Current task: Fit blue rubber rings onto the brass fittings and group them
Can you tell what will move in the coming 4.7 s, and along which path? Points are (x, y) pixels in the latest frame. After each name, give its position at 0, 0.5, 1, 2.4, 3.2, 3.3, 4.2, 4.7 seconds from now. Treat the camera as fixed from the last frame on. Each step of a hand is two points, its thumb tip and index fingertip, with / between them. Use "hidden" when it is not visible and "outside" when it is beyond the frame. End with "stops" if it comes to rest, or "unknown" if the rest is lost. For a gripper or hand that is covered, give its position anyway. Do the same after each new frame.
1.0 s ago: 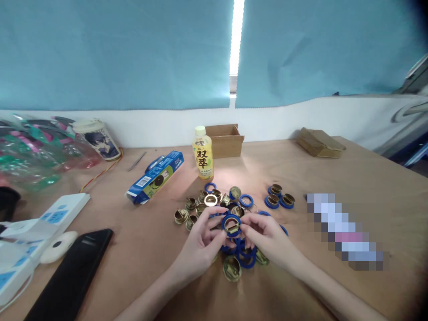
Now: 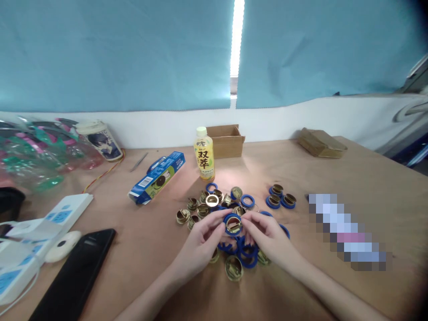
brass fitting with blue ring: (233, 225) (233, 229) (229, 220) (230, 230) (232, 239) (232, 238) (235, 238) (236, 239)
left hand: (231, 224)/(235, 212) (233, 227)/(236, 220) (234, 228)/(231, 214) (236, 244)/(229, 220) (238, 246)/(237, 229) (237, 245)/(236, 229) (239, 249)/(244, 235) (239, 248)/(246, 232)
right hand: (240, 219)/(240, 231) (240, 222)/(243, 235) (240, 233)/(229, 231) (241, 221)/(243, 232) (235, 230)/(244, 241) (234, 232)/(245, 241) (234, 226)/(244, 240) (234, 226)/(243, 240)

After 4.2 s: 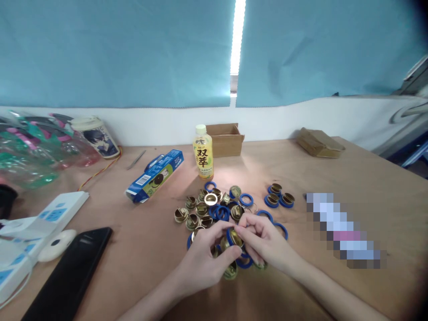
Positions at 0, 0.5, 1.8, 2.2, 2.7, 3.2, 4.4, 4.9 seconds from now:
brass fitting with blue ring: (233, 237) (234, 238) (233, 234) (233, 239) (228, 234) (253, 194) (262, 189) (262, 189)
brass fitting: (237, 212) (237, 212) (237, 212) (237, 212) (237, 212) (237, 212) (238, 213) (231, 236)
left hand: (237, 248)/(243, 234) (237, 247)/(245, 231) (238, 249)/(239, 221) (242, 255)/(234, 231) (228, 243)/(234, 227) (229, 237)/(236, 223) (225, 231)/(232, 227) (224, 235)/(234, 221)
right hand: (233, 225)/(242, 239) (232, 225)/(241, 238) (234, 229)/(244, 225) (236, 230)/(245, 225) (236, 239)/(233, 223) (262, 197)/(262, 200) (238, 218)/(236, 209) (227, 245)/(229, 230)

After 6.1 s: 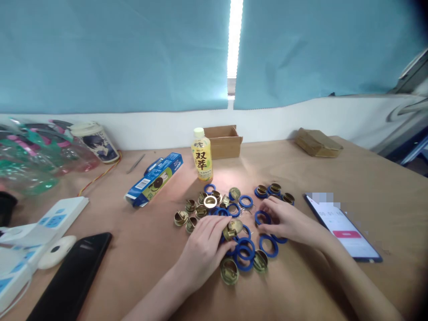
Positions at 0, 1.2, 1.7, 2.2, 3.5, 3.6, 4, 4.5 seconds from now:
brass fitting: (233, 229) (226, 225) (229, 226) (233, 222) (232, 231) (233, 232) (234, 236) (232, 238)
blue rubber ring: (263, 219) (232, 225) (227, 227) (229, 222) (232, 229) (232, 231) (232, 234) (232, 236)
left hand: (233, 239)/(234, 221) (225, 235)/(224, 214) (221, 237)/(224, 216) (231, 239)/(233, 209) (229, 232)/(241, 226) (228, 233)/(241, 228) (230, 235)/(241, 240) (227, 235)/(235, 247)
right hand: (262, 226)/(265, 219) (236, 240)/(233, 211) (231, 240)/(228, 213) (237, 233)/(232, 209) (239, 224)/(230, 223) (240, 226)/(233, 227) (241, 229)/(241, 238) (241, 233)/(245, 241)

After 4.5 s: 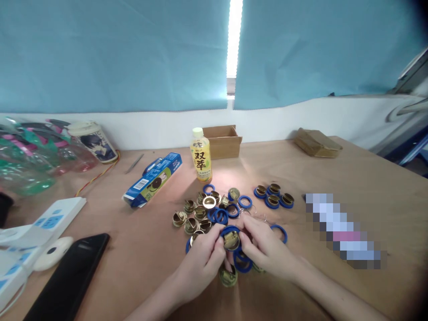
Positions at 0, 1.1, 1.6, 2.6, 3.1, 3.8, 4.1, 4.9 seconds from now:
brass fitting: (231, 240) (234, 240) (232, 237) (231, 228) (230, 232) (223, 228) (223, 228) (228, 235)
blue rubber ring: (231, 237) (232, 238) (231, 235) (231, 227) (230, 223) (223, 229) (223, 228) (228, 235)
left hand: (226, 237)/(233, 248) (230, 238)/(237, 251) (230, 232)/(239, 241) (235, 237)/(234, 219) (224, 226)/(231, 229) (231, 237)/(228, 211) (233, 239)/(228, 216) (237, 247)/(233, 222)
right hand: (240, 234)/(244, 242) (241, 231)/(242, 242) (239, 229)/(241, 243) (238, 230)/(241, 241) (241, 229)/(236, 233) (240, 235)/(230, 230) (259, 205)/(255, 197) (244, 210)/(246, 214)

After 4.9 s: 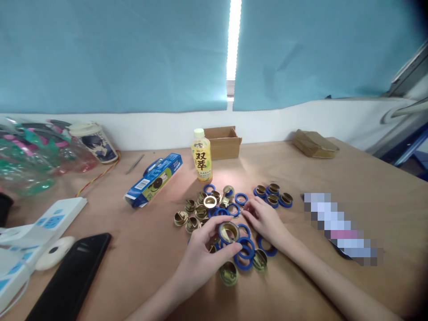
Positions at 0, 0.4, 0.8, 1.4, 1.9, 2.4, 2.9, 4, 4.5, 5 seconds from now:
brass fitting: (229, 233) (228, 233) (226, 229) (225, 228) (226, 231) (226, 238) (226, 238) (223, 243) (232, 238) (232, 237)
left hand: (238, 245)/(234, 221) (238, 246)/(234, 221) (237, 242)/(228, 215) (231, 237)/(226, 219) (228, 236)/(228, 226) (226, 237)/(231, 229) (227, 239)/(229, 231) (226, 241)/(231, 235) (240, 254)/(235, 231) (240, 249)/(235, 233)
right hand: (244, 210)/(246, 214) (246, 206)/(248, 212) (247, 204)/(248, 206) (245, 217)/(247, 223) (237, 229)/(242, 239) (234, 229)/(238, 238) (230, 233)/(237, 240) (229, 233)/(239, 240) (233, 228)/(241, 239) (233, 225)/(240, 237)

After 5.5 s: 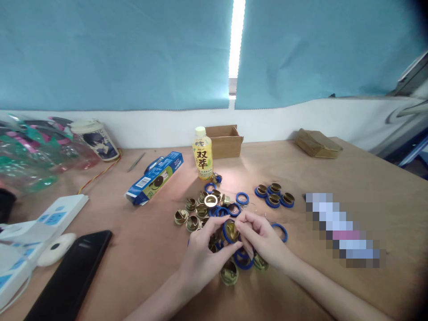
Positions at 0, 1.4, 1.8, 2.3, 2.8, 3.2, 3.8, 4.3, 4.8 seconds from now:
brass fitting: (231, 231) (223, 233) (228, 236) (230, 234) (236, 223) (284, 188) (277, 193) (274, 190) (274, 190)
blue rubber ring: (230, 231) (226, 231) (230, 234) (228, 233) (235, 224) (282, 190) (275, 194) (273, 191) (274, 191)
left hand: (236, 243)/(231, 221) (225, 236)/(227, 222) (236, 244)/(231, 222) (228, 239)/(230, 220) (229, 235)/(231, 217) (227, 235)/(234, 234) (229, 236)/(235, 235) (225, 232)/(231, 233) (223, 231)/(230, 223)
right hand: (235, 221)/(239, 233) (231, 243)/(232, 244) (237, 225)/(241, 237) (231, 245)/(236, 237) (244, 218)/(246, 225) (287, 183)/(288, 188) (280, 189)/(280, 194) (280, 189)/(280, 191) (252, 209)/(244, 204)

